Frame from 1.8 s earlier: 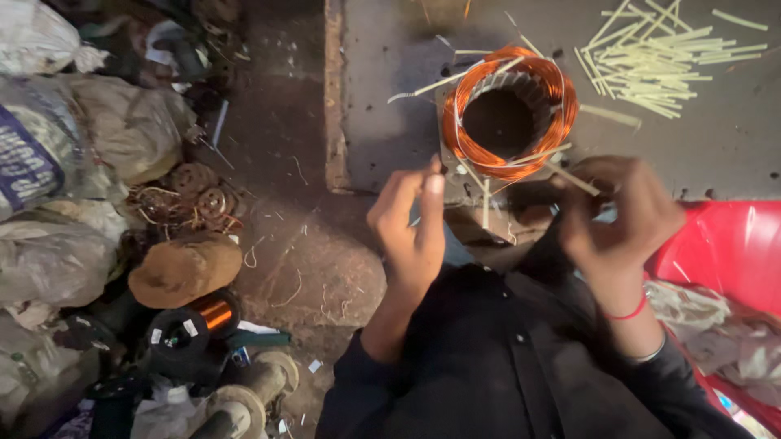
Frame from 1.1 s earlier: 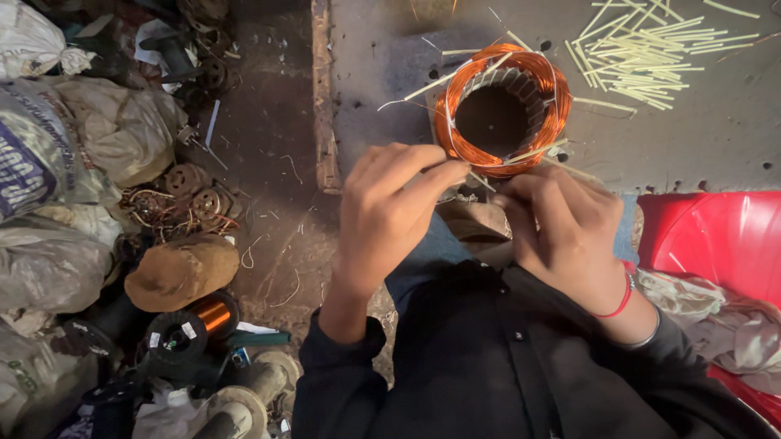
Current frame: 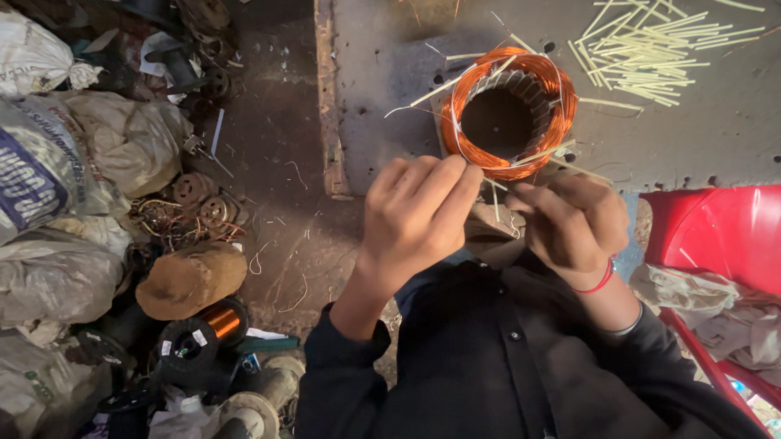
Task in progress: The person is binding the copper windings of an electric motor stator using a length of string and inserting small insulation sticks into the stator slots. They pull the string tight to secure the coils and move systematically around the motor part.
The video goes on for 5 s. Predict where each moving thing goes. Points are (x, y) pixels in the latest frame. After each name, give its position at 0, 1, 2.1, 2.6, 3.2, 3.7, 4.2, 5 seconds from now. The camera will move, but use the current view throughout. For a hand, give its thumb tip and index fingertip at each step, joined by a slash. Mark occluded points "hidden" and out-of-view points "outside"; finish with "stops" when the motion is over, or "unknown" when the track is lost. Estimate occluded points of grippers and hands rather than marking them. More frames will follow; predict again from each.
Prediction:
motor stator with copper windings: (506, 115) (506, 115) (506, 131) (494, 121) stops
left hand: (459, 182)/(473, 162) (516, 190)/(505, 153) (493, 196)/(501, 176) (451, 169)/(464, 137) (430, 224)/(427, 192) (503, 165)/(497, 152) (507, 160)/(508, 167) (499, 161)/(489, 146)
right hand: (510, 189)/(529, 188) (561, 181)/(557, 171) (541, 183)/(541, 175) (553, 175)/(580, 139) (564, 199)/(573, 164) (535, 174)/(521, 154) (540, 144)/(545, 121) (544, 162)/(548, 138)

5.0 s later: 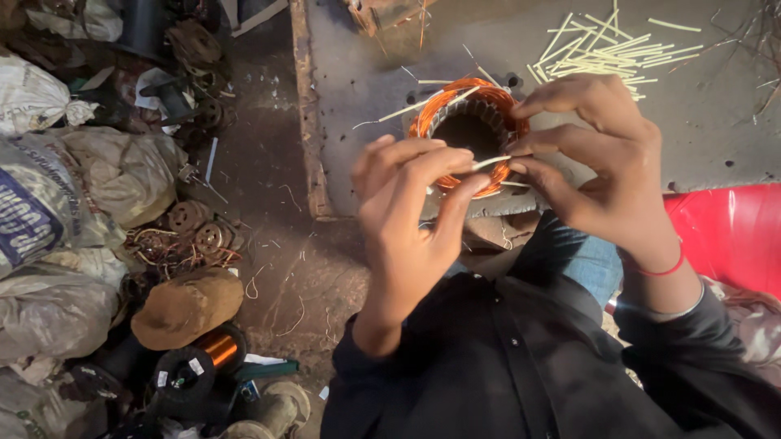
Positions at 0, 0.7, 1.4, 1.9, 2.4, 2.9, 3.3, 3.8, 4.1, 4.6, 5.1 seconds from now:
motor stator with copper windings: (470, 139) (471, 133) (470, 137) (467, 143) (457, 142) (463, 138) (456, 139) (450, 135) (455, 135) stops
left hand: (472, 170)/(460, 156) (458, 185)/(478, 168) (452, 179)/(473, 178) (455, 214)/(475, 185) (451, 205)/(468, 182) (457, 204)/(475, 180) (445, 199)/(468, 173) (432, 173)/(435, 170) (430, 176)/(444, 171) (373, 178)/(366, 172) (364, 137)/(347, 95)
right hand: (516, 169)/(517, 147) (570, 118)/(539, 105) (555, 201)/(502, 177) (518, 195)/(491, 184) (534, 130)/(515, 119) (523, 156)/(510, 159) (519, 192)/(480, 177) (524, 188)/(481, 176) (500, 223)/(490, 208) (542, 406)/(545, 406) (462, 255)/(490, 244)

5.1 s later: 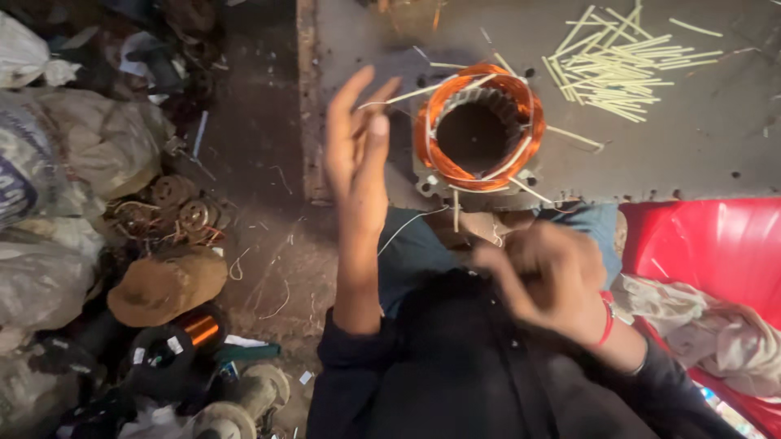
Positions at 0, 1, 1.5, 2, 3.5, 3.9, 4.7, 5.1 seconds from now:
motor stator with copper windings: (478, 129) (478, 129) (478, 129) (478, 129) (478, 129) (478, 129) (480, 123) (486, 105)
left hand: (376, 118)/(360, 72) (401, 66)/(429, 31) (399, 208)/(385, 189) (412, 191)/(426, 173) (466, 188)/(474, 168) (474, 196)/(477, 176) (480, 184)/(468, 166) (421, 174)/(463, 144)
right hand: (471, 247)/(501, 236) (522, 193)/(534, 192) (580, 96)/(585, 100) (469, 210)/(466, 189) (506, 184)/(512, 176) (512, 192)/(503, 180) (532, 180)/(508, 167) (536, 162)/(535, 151)

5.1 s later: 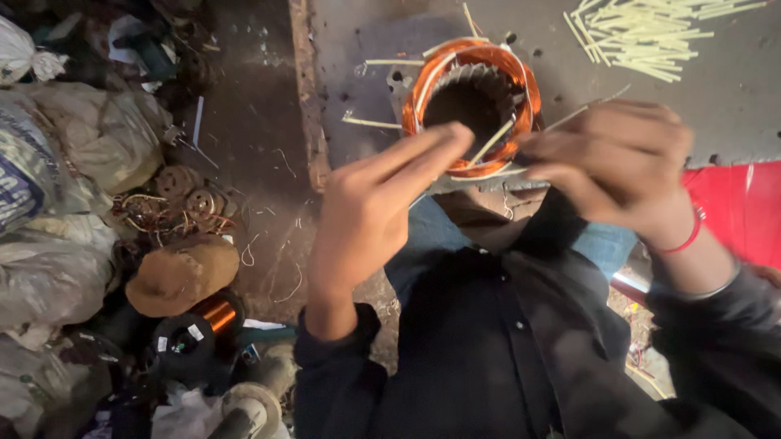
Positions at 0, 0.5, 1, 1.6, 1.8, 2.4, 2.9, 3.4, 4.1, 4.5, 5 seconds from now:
motor stator with copper windings: (471, 110) (463, 124) (463, 124) (463, 124) (463, 124) (463, 124) (463, 124) (463, 124) (468, 127) (468, 131) (456, 125)
left hand: (411, 180)/(452, 149) (492, 184)/(512, 175) (515, 190)/(510, 179) (498, 261)/(512, 254) (518, 281)/(526, 264) (488, 190)/(492, 191) (490, 202)/(483, 200) (463, 200)/(464, 197) (470, 196)/(461, 165) (440, 201)/(473, 166) (450, 165)/(439, 150)
right hand: (531, 162)/(530, 151) (551, 169)/(568, 169) (548, 168)/(538, 162) (533, 176)/(517, 166) (533, 171)/(524, 166) (545, 171)/(540, 170) (548, 178)/(555, 170) (537, 176)/(552, 170) (502, 191)/(502, 165) (505, 194)/(494, 169) (512, 158)/(477, 133)

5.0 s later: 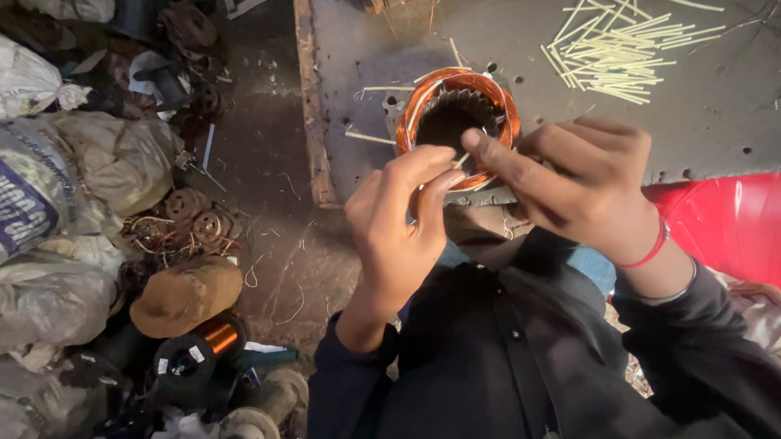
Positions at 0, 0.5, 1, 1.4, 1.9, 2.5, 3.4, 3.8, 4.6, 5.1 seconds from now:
motor stator with copper windings: (458, 129) (454, 134) (454, 139) (450, 134) (451, 133) (461, 133) (460, 155) (443, 144) (444, 130) (444, 139)
left hand: (452, 169)/(442, 154) (465, 154)/(463, 149) (454, 177)/(444, 167) (433, 193)/(458, 174) (441, 184)/(462, 168) (429, 189)/(460, 176) (454, 216)/(470, 187) (457, 251)/(412, 214) (466, 183)/(466, 171) (467, 159)/(476, 144)
right hand: (511, 163)/(478, 138) (506, 148)/(504, 126) (523, 157)/(527, 134) (544, 152)/(515, 144) (536, 121)/(517, 112) (527, 192)/(491, 173) (517, 201)/(488, 190) (512, 198)/(524, 176) (530, 186)/(544, 148) (498, 160)/(507, 138)

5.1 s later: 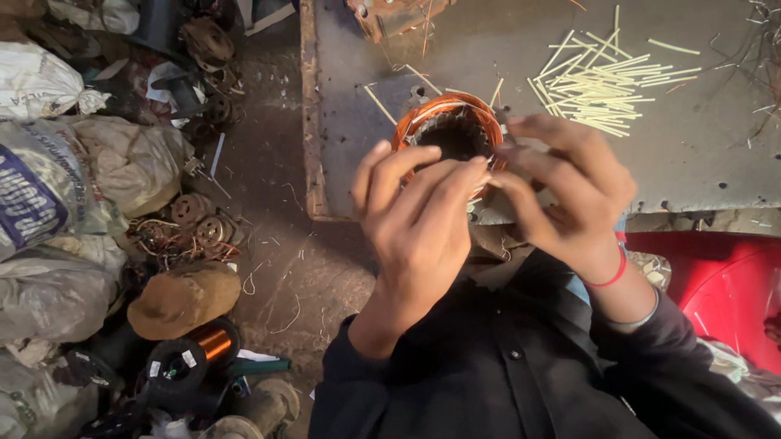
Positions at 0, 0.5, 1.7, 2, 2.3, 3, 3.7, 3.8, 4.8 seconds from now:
motor stator with copper windings: (449, 149) (453, 143) (460, 143) (457, 136) (449, 140) (456, 150) (584, 186) (747, 182) hidden
left hand: (471, 166)/(480, 152) (455, 168)/(449, 164) (426, 198)/(449, 178) (423, 181)/(443, 173) (417, 184)/(439, 178) (344, 158)/(331, 120) (348, 167)/(348, 137) (355, 166)/(360, 137) (378, 167)/(390, 139)
right hand: (500, 170)/(510, 148) (522, 184)/(533, 168) (510, 196)/(490, 185) (499, 192)/(490, 182) (398, 145)/(403, 34) (394, 205)/(439, 190) (589, 227)/(631, 190) (661, 255)/(706, 222) (750, 259)/outside

